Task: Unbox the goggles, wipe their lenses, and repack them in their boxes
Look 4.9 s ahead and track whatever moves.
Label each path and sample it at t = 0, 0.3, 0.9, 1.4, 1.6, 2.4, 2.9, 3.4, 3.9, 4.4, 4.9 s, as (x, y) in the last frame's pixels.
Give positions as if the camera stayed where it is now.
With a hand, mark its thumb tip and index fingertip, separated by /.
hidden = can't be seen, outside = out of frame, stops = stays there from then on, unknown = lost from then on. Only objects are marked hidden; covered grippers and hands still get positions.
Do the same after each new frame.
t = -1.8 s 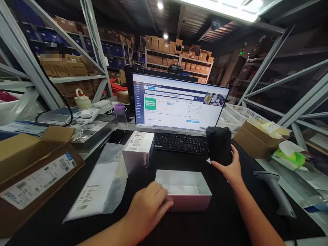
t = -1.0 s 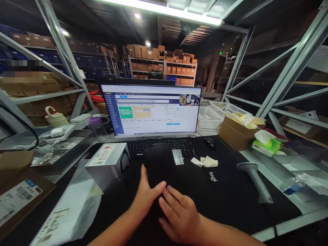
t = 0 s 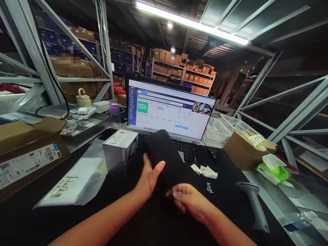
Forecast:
black zippered goggle case: (167, 163) (165, 161) (163, 169) (169, 172) (178, 185) (158, 203) (164, 195) (167, 187) stops
grey drawstring pouch: hidden hidden hidden hidden hidden (160, 186) (193, 145) (165, 159) (168, 160) (164, 165) (159, 164)
left hand: (163, 159)/(155, 149) (161, 163)/(153, 152) (153, 168)/(151, 158) (171, 195)/(155, 160) (174, 220)/(170, 170) (158, 216)/(157, 214) (170, 205)/(165, 210) (153, 190)/(150, 173) (162, 156)/(169, 151) (162, 173)/(166, 166) (147, 175)/(143, 177)
right hand: (170, 190)/(174, 197) (167, 192)/(170, 195) (161, 197)/(165, 200) (180, 171)/(187, 192) (172, 154)/(183, 170) (175, 192)/(165, 184) (197, 147)/(196, 148) (173, 160)/(175, 158) (177, 164)/(177, 154) (171, 168)/(166, 160) (169, 167)/(161, 168)

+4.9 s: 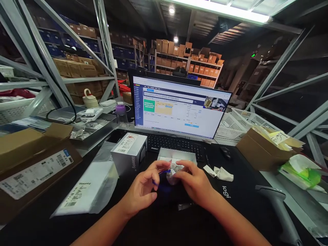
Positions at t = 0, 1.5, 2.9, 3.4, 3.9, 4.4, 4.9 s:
grey drawstring pouch: (173, 174) (170, 187) (187, 173) (190, 173) (182, 175) (175, 176) (175, 176)
pink goggles with mirrored lens: hidden hidden hidden hidden (210, 153) (188, 150) (200, 138)
left hand: (162, 192)/(156, 191) (171, 197)/(173, 167) (152, 172)/(168, 167) (159, 172)/(160, 178) (164, 184)/(166, 165) (177, 154)/(178, 158) (180, 145)/(180, 154)
right hand: (183, 176)/(174, 177) (182, 186)/(176, 191) (200, 172)/(195, 162) unknown

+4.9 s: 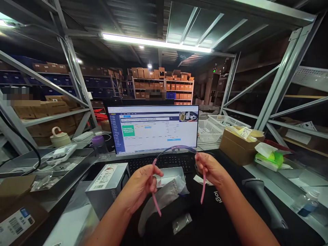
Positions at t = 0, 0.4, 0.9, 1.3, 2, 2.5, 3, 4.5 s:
pink goggles with mirrored lens: (176, 152) (171, 160) (153, 168) (148, 167) (155, 172) (154, 174) (154, 173) (166, 185)
white lens cloth: (209, 182) (209, 182) (209, 182) (212, 180) (215, 179) (218, 171) (212, 164) (174, 188)
left hand: (157, 164)/(161, 172) (153, 166)/(162, 163) (160, 169)/(152, 166) (156, 166)/(149, 157) (160, 177)/(159, 163) (156, 178)/(159, 164) (156, 178)/(158, 161) (172, 191)/(176, 169)
right hand: (197, 155)/(195, 160) (180, 182)/(181, 182) (192, 166)/(189, 163) (211, 179)/(208, 177) (208, 174)/(208, 172) (219, 167)/(221, 167) (219, 151)/(223, 156) (176, 167)/(192, 182)

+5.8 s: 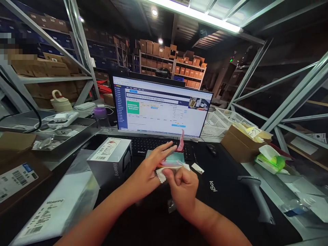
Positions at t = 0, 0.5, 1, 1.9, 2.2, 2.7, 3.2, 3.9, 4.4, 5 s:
pink goggles with mirrored lens: (174, 159) (172, 160) (169, 164) (170, 164) (169, 168) (169, 173) (171, 180) (170, 177) stops
white lens cloth: (165, 173) (166, 173) (176, 168) (202, 162) (193, 166) (174, 186) (183, 186) (185, 186) (184, 191) (182, 188)
left hand: (169, 169)/(176, 147) (165, 171)/(176, 149) (161, 167)/(174, 151) (161, 161)/(168, 149) (162, 162)/(170, 150) (167, 171)/(177, 166) (168, 174)/(175, 167) (163, 171)/(171, 169) (164, 174)/(174, 170) (161, 173)/(173, 171)
right hand: (167, 168)/(182, 187) (168, 166)/(183, 184) (182, 151)/(193, 164) (216, 171)/(214, 174) (203, 171)/(203, 177) (186, 184)/(189, 184) (187, 185)/(196, 184) (191, 182)/(197, 178) (192, 188)/(200, 180) (191, 187)/(197, 183)

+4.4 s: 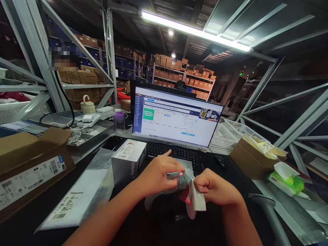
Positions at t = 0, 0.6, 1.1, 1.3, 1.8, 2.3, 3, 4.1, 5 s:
pink goggles with mirrored lens: (182, 184) (183, 181) (185, 188) (185, 179) (181, 181) (182, 182) (188, 160) (190, 170) (187, 161)
white lens cloth: (195, 196) (194, 193) (197, 199) (182, 191) (191, 189) (191, 192) (186, 185) (203, 166) (191, 175)
left hand: (177, 177)/(187, 175) (175, 175)/(187, 175) (178, 179)/(185, 177) (180, 181)/(186, 180) (177, 173)/(185, 172) (177, 174)/(186, 172) (187, 185)/(185, 166) (189, 179)/(188, 175) (183, 175)/(184, 172)
right hand: (204, 195)/(212, 188) (203, 194)/(209, 190) (207, 197)/(212, 195) (193, 191)/(200, 191) (197, 190)/(204, 187) (201, 193)/(206, 193) (193, 187)/(197, 193) (201, 162)/(212, 176) (188, 172)/(203, 185)

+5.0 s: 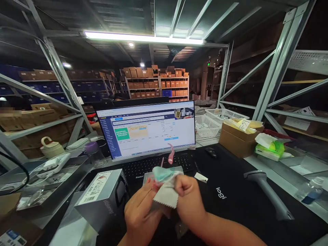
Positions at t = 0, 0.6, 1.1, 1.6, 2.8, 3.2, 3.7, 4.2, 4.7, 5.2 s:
pink goggles with mirrored lens: (164, 176) (171, 189) (173, 218) (172, 207) (167, 202) (170, 207) (170, 204) (166, 192) (172, 196) (172, 204)
white lens cloth: (168, 192) (205, 168) (185, 217) (187, 217) (178, 207) (188, 212) (187, 206) (196, 162) (194, 176) (183, 194)
left hand: (163, 195)/(161, 190) (163, 195)/(169, 193) (170, 207)/(173, 212) (167, 210)/(169, 216) (164, 203)/(167, 205) (166, 213)/(167, 210) (170, 209)/(170, 206) (152, 195)/(152, 205) (161, 201)/(162, 203) (172, 204)/(173, 205)
right hand: (163, 191)/(184, 197) (212, 173)/(223, 174) (186, 201)/(191, 199) (194, 206)/(198, 199) (188, 199)/(191, 195) (197, 204)/(200, 194) (195, 201)/(198, 194) (195, 165)/(210, 161) (192, 186)/(206, 178) (189, 195)/(189, 194)

